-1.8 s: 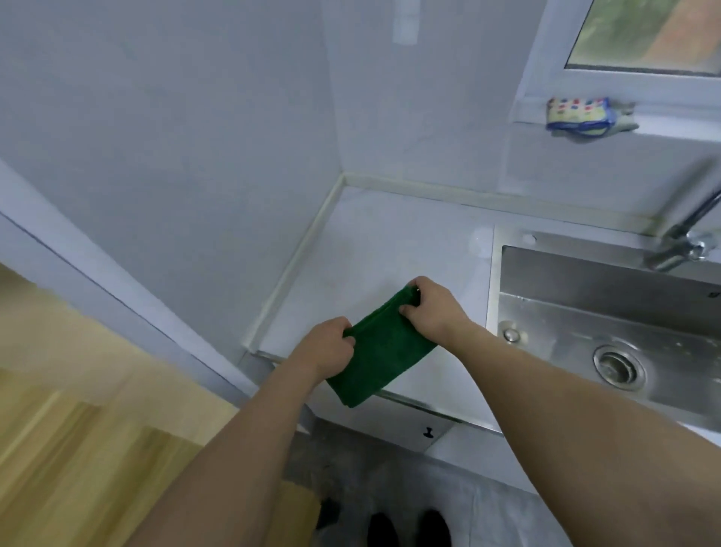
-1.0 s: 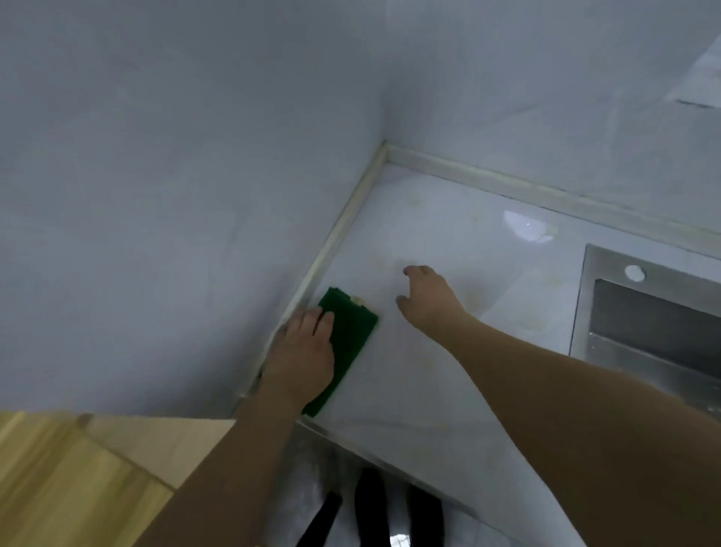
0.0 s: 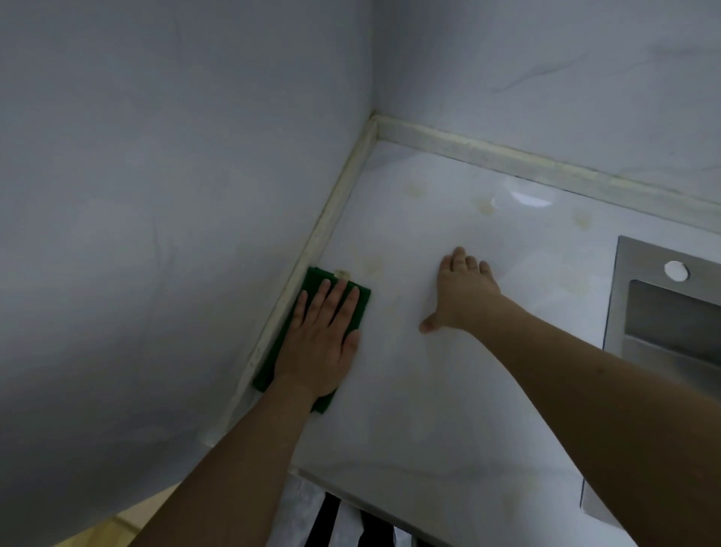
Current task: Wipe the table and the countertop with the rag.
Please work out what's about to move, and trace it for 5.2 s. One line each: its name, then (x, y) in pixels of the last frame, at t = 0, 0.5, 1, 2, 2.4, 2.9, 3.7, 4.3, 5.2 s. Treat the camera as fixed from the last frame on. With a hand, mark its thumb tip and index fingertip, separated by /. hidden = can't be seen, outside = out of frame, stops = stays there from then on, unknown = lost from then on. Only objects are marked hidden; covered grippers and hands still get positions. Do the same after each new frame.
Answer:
green rag: (314, 337) (316, 333) (336, 285) (376, 195) (383, 182) (400, 190) (388, 240) (384, 244) (342, 352)
left hand: (354, 330)/(350, 291) (356, 324)/(351, 285) (377, 277)/(371, 238) (416, 186)/(409, 155) (425, 173)/(414, 140) (441, 180)/(434, 149) (431, 230)/(422, 197) (423, 236)/(419, 201) (383, 345)/(380, 300)
right hand: (421, 328)/(450, 250) (418, 330)/(449, 251) (431, 266)/(457, 242) (462, 230)/(498, 183) (461, 231)/(498, 184) (463, 231)/(500, 180) (462, 232)/(495, 195) (453, 274)/(467, 245) (479, 384)/(504, 344)

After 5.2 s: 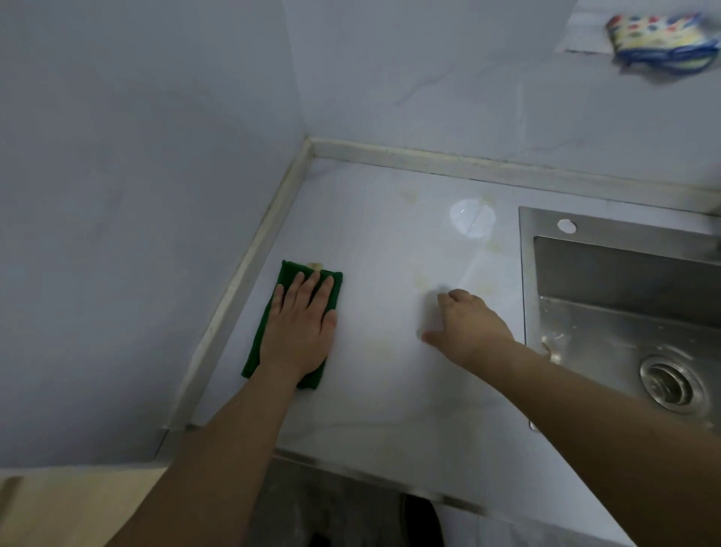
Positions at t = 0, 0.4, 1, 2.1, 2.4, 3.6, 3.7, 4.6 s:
green rag: (294, 324) (275, 371) (285, 388) (340, 240) (347, 208) (356, 223) (353, 231) (330, 345)
left hand: (331, 308)/(325, 275) (316, 358)/(314, 317) (329, 369)/(320, 324) (374, 223)/(362, 197) (381, 192)/(369, 169) (386, 208)/(379, 185) (385, 217)/(377, 193) (369, 327)/(361, 289)
right hand: (420, 329)/(439, 295) (417, 353)/(436, 326) (420, 346)/(437, 333) (425, 225)/(443, 184) (424, 222)/(446, 178) (428, 222)/(448, 179) (425, 221)/(446, 181) (492, 291)/(516, 270)

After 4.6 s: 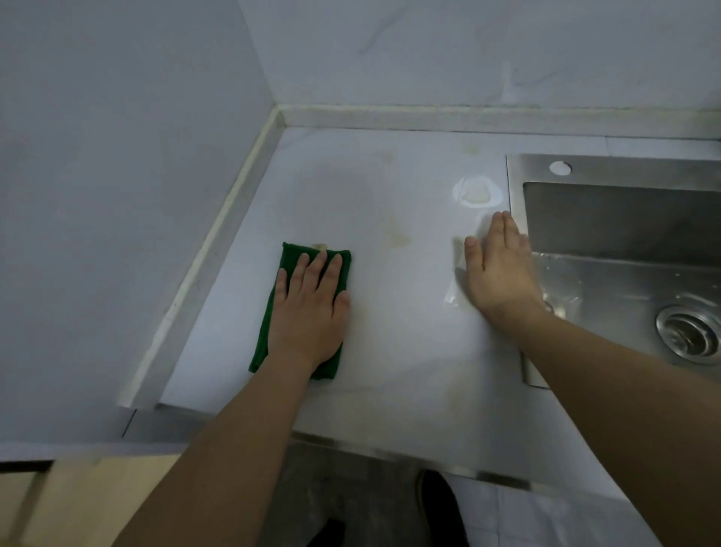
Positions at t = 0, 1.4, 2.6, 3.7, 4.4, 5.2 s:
green rag: (302, 310) (323, 276) (342, 158) (357, 202) (353, 214) (334, 290)
left hand: (341, 288)/(332, 250) (368, 253)/(350, 217) (381, 138)/(363, 120) (396, 182)/(379, 165) (397, 193)/(378, 173) (377, 271)/(362, 239)
right hand: (474, 239)/(500, 215) (490, 186)/(508, 159) (498, 162)/(514, 149) (495, 168)/(515, 152) (496, 253)/(520, 238) (493, 256)/(523, 235)

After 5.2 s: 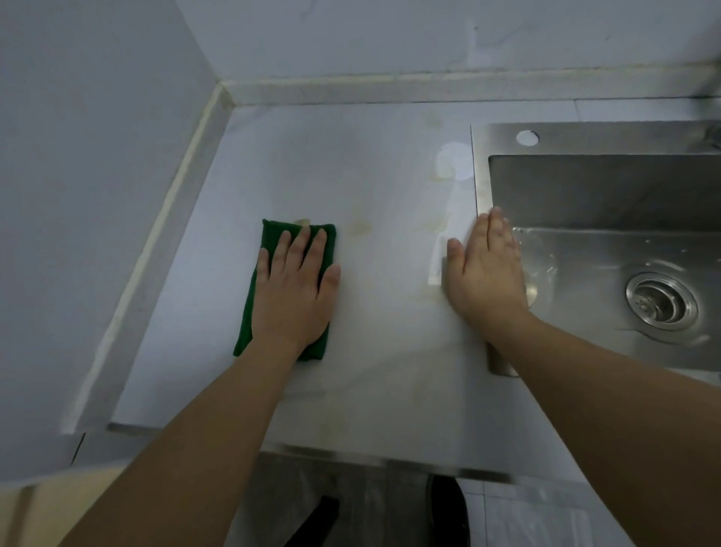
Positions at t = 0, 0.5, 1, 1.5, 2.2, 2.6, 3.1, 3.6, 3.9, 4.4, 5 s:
green rag: (288, 289) (264, 364) (277, 371) (301, 300) (307, 220) (307, 160) (321, 140) (336, 158) (328, 228) (327, 229) (314, 302)
left hand: (333, 266)/(317, 230) (316, 340)/(303, 294) (334, 344)/(306, 295) (350, 274)/(326, 236) (350, 196)/(330, 164) (348, 139)/(329, 112) (363, 118)/(339, 96) (374, 139)/(354, 116) (370, 208)/(352, 180) (371, 209)/(349, 175) (356, 285)/(343, 239)
right hand: (455, 240)/(488, 215) (459, 241)/(489, 218) (457, 240)/(489, 219) (455, 243)/(489, 219) (462, 166)/(483, 136) (465, 136)/(483, 123) (465, 133)/(483, 123) (466, 136)/(483, 125) (465, 138)/(482, 127) (475, 226)/(491, 206) (483, 298)/(491, 262)

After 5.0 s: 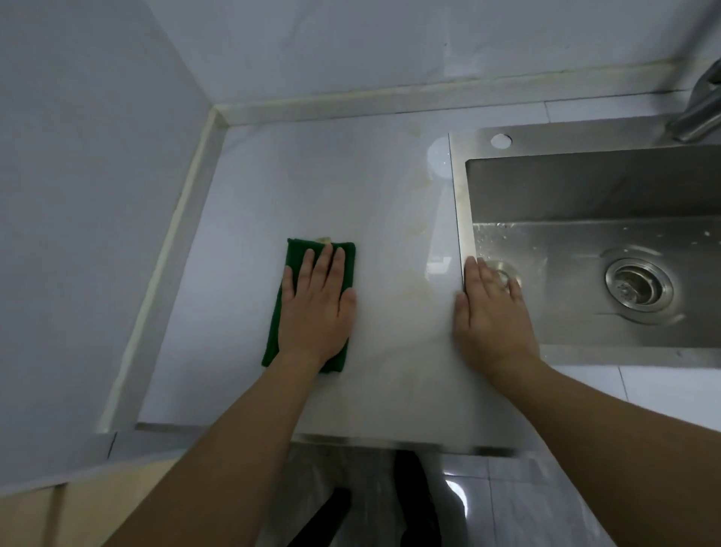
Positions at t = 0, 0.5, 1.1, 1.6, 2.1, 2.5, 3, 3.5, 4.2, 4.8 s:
green rag: (312, 305) (302, 374) (331, 365) (336, 283) (340, 203) (342, 153) (360, 155) (359, 209) (351, 295) (381, 387)
left hand: (348, 287)/(334, 247) (344, 352)/(325, 306) (376, 338)/(348, 290) (375, 258)/(351, 221) (376, 176)/(356, 149) (378, 127)/(356, 106) (396, 126)/(375, 108) (395, 184)/(378, 160) (390, 268)/(370, 237) (432, 356)/(393, 314)
right hand: (462, 293)/(470, 259) (469, 298)/(474, 262) (472, 300)/(474, 264) (454, 233)/(471, 204) (460, 147)/(472, 124) (464, 136)/(473, 118) (463, 135)/(474, 112) (460, 141)/(473, 116) (481, 286)/(484, 255) (481, 290)/(486, 259)

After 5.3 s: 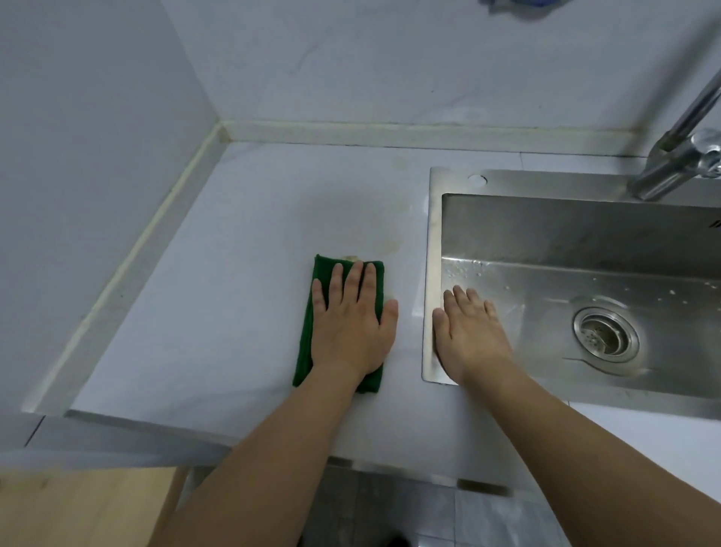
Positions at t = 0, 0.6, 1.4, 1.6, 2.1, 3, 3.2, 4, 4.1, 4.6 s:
green rag: (342, 323) (352, 225) (360, 175) (379, 178) (378, 183) (360, 339) (354, 382) (393, 373) (395, 352) (399, 285)
left hand: (389, 297)/(367, 260) (391, 203)/(372, 177) (401, 156)/(375, 140) (420, 157)/(396, 141) (413, 169)/(399, 146) (407, 322)/(386, 280) (403, 361)/(381, 314) (447, 349)/(418, 299) (450, 330)/(419, 283) (449, 265)/(421, 228)
right hand: (441, 308)/(449, 286) (441, 187)/(455, 163) (458, 161)/(463, 148) (458, 162)/(463, 148) (458, 164)/(464, 150) (484, 329)/(494, 301) (481, 341)/(485, 318) (477, 343)/(488, 307) (475, 334)/(489, 299) (488, 228)/(500, 194)

